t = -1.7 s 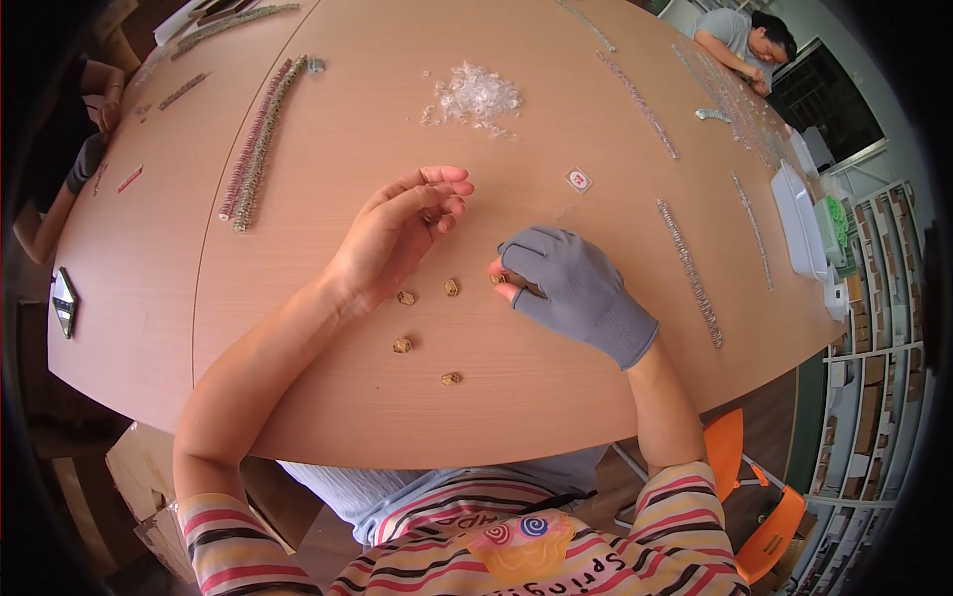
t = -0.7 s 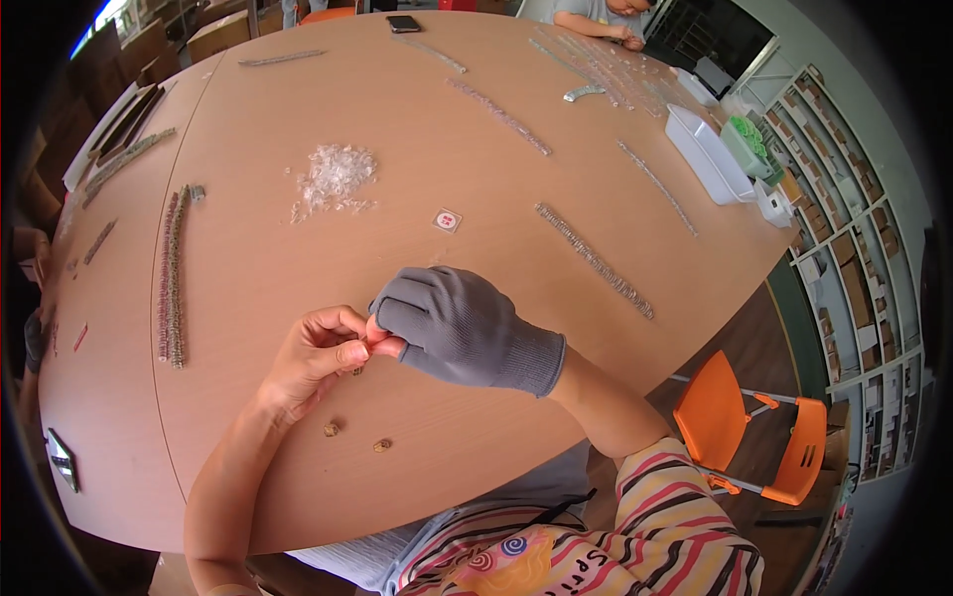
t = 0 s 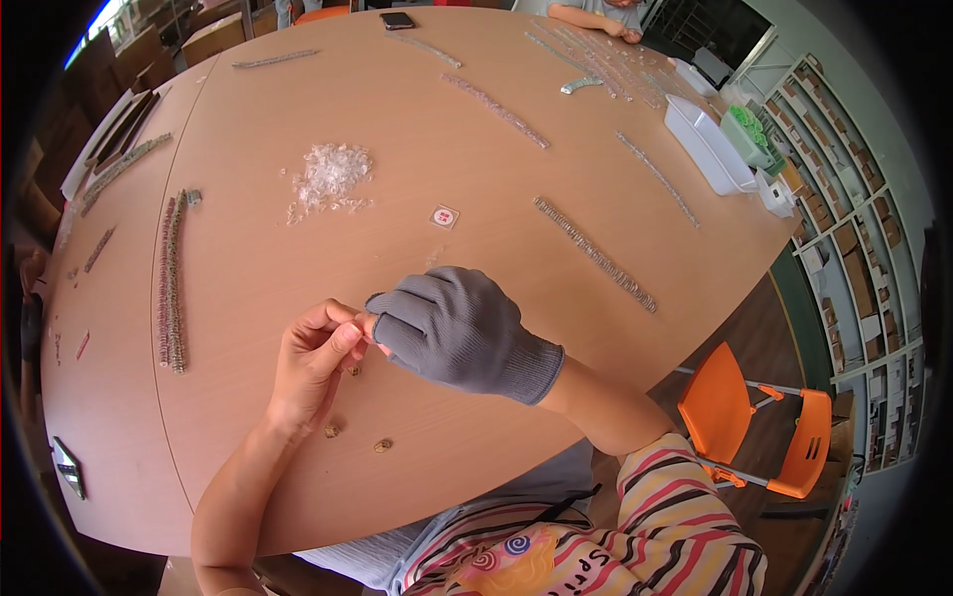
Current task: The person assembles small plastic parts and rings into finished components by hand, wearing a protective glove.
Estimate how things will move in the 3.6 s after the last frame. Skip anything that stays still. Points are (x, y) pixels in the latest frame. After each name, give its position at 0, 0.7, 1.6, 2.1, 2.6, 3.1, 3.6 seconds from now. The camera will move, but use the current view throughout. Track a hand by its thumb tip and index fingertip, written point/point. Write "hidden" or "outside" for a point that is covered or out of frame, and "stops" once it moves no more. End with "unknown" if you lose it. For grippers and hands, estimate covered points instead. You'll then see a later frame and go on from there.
gold ring: (353, 370) (353, 370) (353, 370) (353, 370) (356, 367) (353, 320) hidden
left hand: (349, 322)/(356, 334) (365, 312)/(380, 326) (359, 298)/(380, 319) (345, 290)/(367, 313) (285, 273)/(304, 257) (350, 294)/(394, 307) (362, 294)/(379, 311)
right hand: (385, 341)/(376, 319) (379, 345)/(399, 331) (387, 317)/(385, 304) (399, 280)/(409, 273) (371, 374)/(364, 351) (377, 323)/(362, 297) (389, 320)/(393, 310)

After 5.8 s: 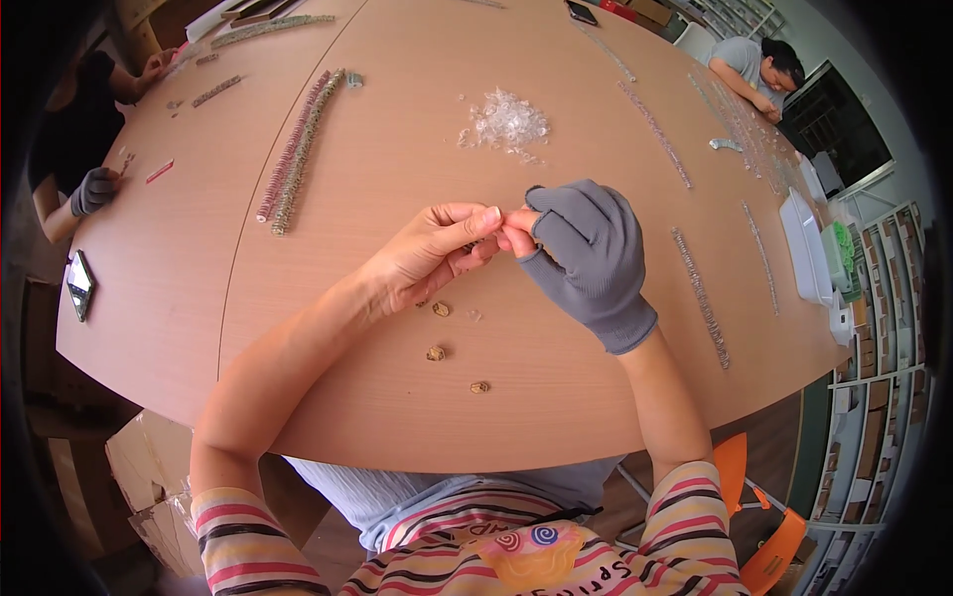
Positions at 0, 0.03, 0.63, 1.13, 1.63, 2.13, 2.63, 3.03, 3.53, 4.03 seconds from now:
gold ring: (421, 302) (421, 302) (421, 302) (421, 302) (457, 253) (484, 229) (487, 191) (447, 164) hidden hidden
gold ring: (441, 308) (441, 308) (441, 308) (441, 308) (441, 308) (441, 308) (441, 308) (441, 308) (450, 292) (483, 202)
bunch of gold rings: hidden hidden (463, 228) (407, 177) (437, 197) (434, 195) (430, 193) (427, 191) (438, 193) hidden
left hand: (490, 205)/(506, 238) (492, 205)/(505, 240) (484, 185)/(497, 220) (397, 148)/(424, 147) (450, 166)/(470, 173) (476, 191)/(489, 192) (477, 186)/(494, 183) (436, 158)/(457, 153) (431, 160)/(458, 159) (474, 193)/(502, 195)
right hand: (512, 234)/(522, 222) (512, 235)/(523, 225) (523, 218)/(543, 211) (450, 287)/(445, 264) (457, 258)/(472, 250) (484, 231)/(496, 226) (492, 184)/(496, 192) (514, 176)/(517, 174) (461, 302)/(460, 277) (489, 217)/(497, 196)

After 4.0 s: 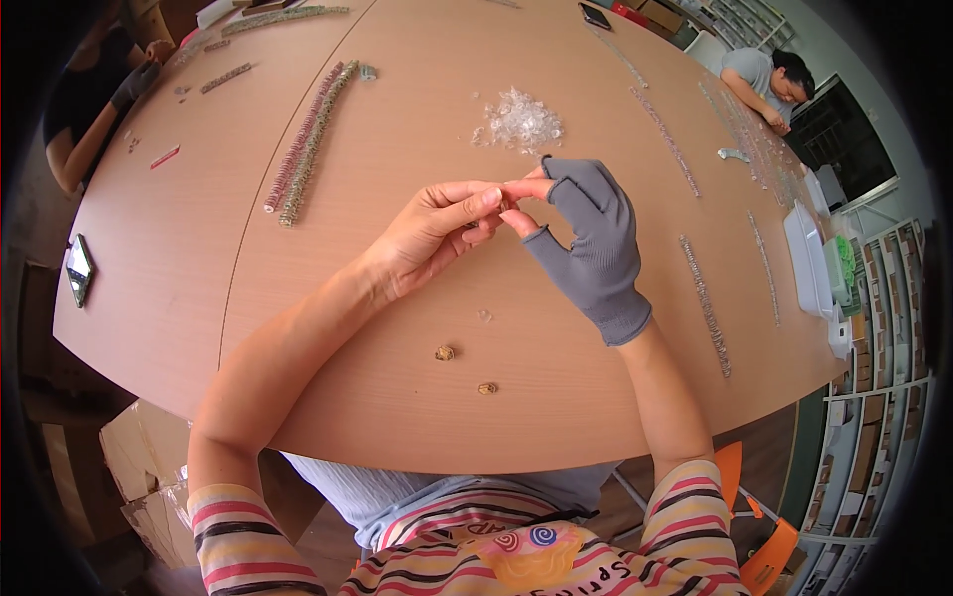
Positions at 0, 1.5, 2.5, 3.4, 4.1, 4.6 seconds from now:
gold ring: (444, 353) (444, 353) (447, 350) (521, 217) (514, 199) (526, 209)
bunch of gold rings: hidden (469, 205) (430, 178) hidden hidden hidden
left hand: (492, 192)/(518, 196) (509, 210)/(515, 197) (427, 144)/(447, 141) (505, 218)/(521, 203) (498, 199)/(509, 188) (515, 213)/(519, 205)
right hand: (506, 217)/(515, 197) (524, 196)/(523, 233) (460, 364)/(460, 340) (523, 224)/(541, 219) (524, 225)/(538, 218) (536, 214)/(547, 210)

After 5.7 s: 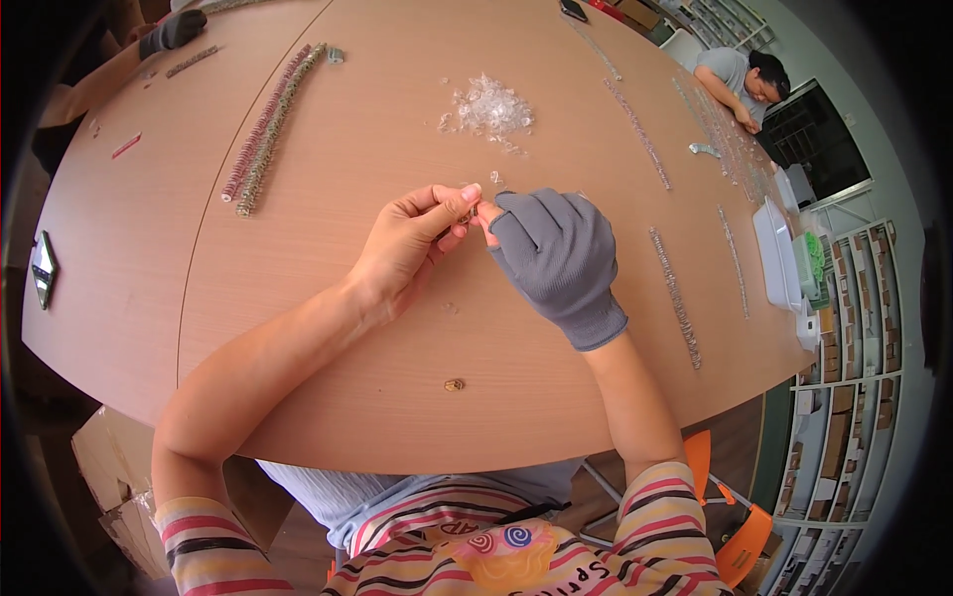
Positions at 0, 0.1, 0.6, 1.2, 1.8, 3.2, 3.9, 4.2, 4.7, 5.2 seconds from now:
gold ring: (472, 213) (470, 216) (475, 214) (475, 213) (507, 248) hidden (501, 232) (501, 232) (497, 213) (492, 207)
bunch of gold rings: hidden hidden hidden hidden (446, 229) hidden hidden (425, 211) (461, 243) (455, 235)
left hand: (473, 187)/(470, 208) (475, 186)/(468, 211) (478, 186)/(477, 210) (470, 184)/(477, 214) (454, 203)/(478, 186) (486, 222)/(498, 217) (464, 184)/(481, 188) (412, 183)/(430, 185) (476, 200)/(504, 211) (474, 193)/(503, 202)
right hand: (489, 226)/(484, 210) (491, 226)/(490, 216) (486, 223)/(495, 209) (485, 211)/(496, 203) (514, 256)/(526, 244) (502, 237)/(515, 232) (528, 209)/(546, 205) (526, 219)/(535, 199) (497, 226)/(511, 212) (512, 218)/(518, 199)

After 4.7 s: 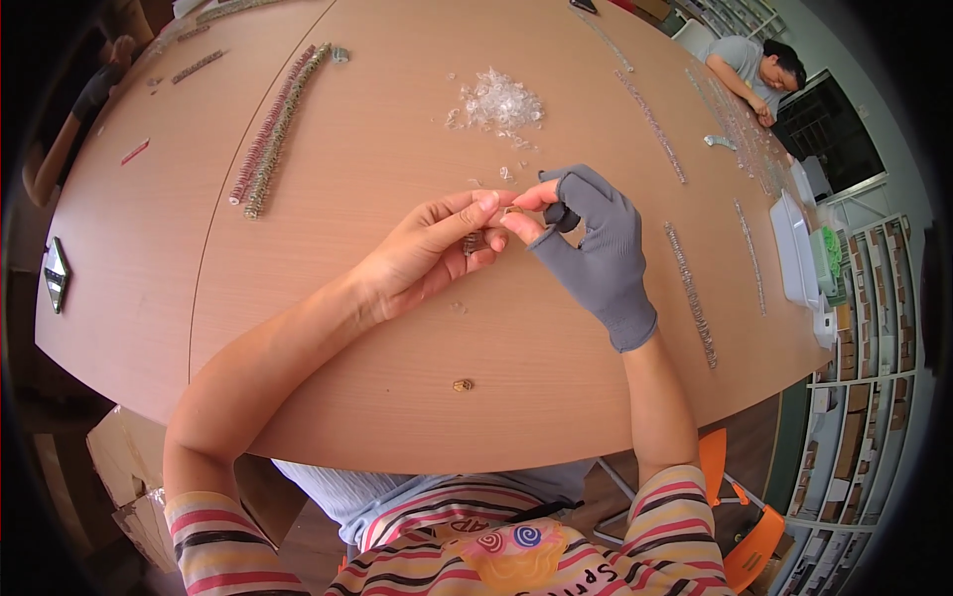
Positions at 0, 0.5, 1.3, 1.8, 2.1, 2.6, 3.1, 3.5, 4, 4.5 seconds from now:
gold ring: (508, 210) (502, 205) hidden hidden (491, 189) hidden hidden hidden hidden hidden
gold ring: (463, 384) (463, 384) (463, 384) (463, 384) (463, 384) (463, 384) (463, 384) (453, 389) (520, 232) (512, 240)
bunch of gold rings: (472, 241) (465, 234) hidden hidden (458, 221) (426, 192) (445, 208) (450, 204) hidden hidden
left hand: (486, 197)/(515, 207) (483, 191)/(513, 199) (498, 202)/(508, 211) (498, 197)/(510, 207) (470, 179)/(496, 188) (410, 161)/(443, 155) (448, 167)/(471, 169) (464, 167)/(487, 173) (501, 227)/(532, 233) (502, 237)/(526, 238)
right hand: (507, 224)/(521, 209) (522, 215)/(528, 196) (501, 226)/(512, 221) (516, 211)/(537, 214) (556, 182)/(576, 185) (478, 291)/(474, 263) (483, 375)/(482, 351) (465, 396)/(457, 376) (519, 247)/(522, 227) (524, 256)/(540, 250)

